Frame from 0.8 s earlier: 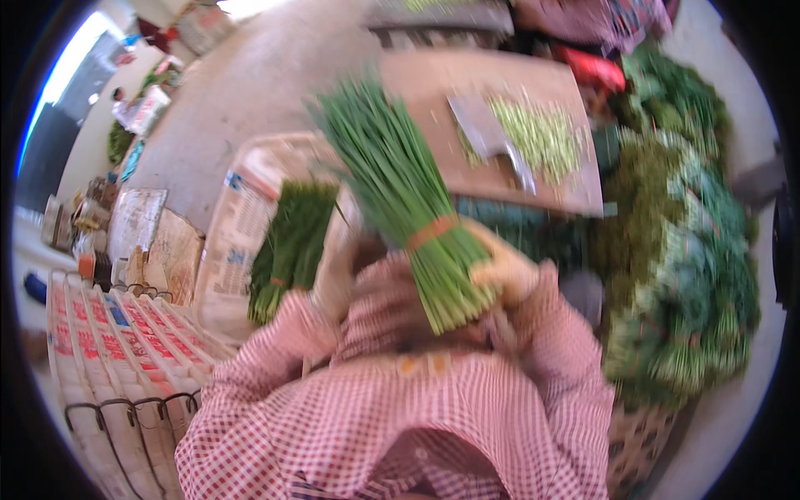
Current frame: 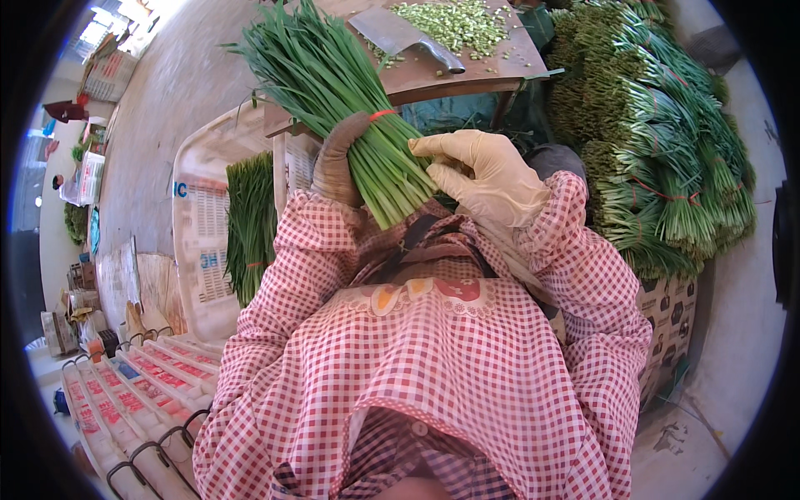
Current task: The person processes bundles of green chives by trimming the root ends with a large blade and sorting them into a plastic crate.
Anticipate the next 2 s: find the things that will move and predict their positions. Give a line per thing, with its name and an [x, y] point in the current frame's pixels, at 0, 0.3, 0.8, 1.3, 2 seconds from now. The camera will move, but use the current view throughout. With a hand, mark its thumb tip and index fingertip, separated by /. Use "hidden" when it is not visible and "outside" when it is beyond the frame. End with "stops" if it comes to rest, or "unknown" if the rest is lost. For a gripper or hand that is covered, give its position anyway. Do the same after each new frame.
bundle of green chives with an orange-red band: [346, 100] [332, 103] [329, 97] [314, 121] [362, 173]
left hand: [363, 115]/[378, 107] [352, 111]/[365, 107] [360, 101]/[365, 96] [300, 206]/[323, 158] [351, 186]/[351, 166]
right hand: [434, 169]/[423, 153] [428, 172]/[432, 160] [423, 150]/[432, 146] [375, 183]/[374, 172] [371, 175]/[368, 157]

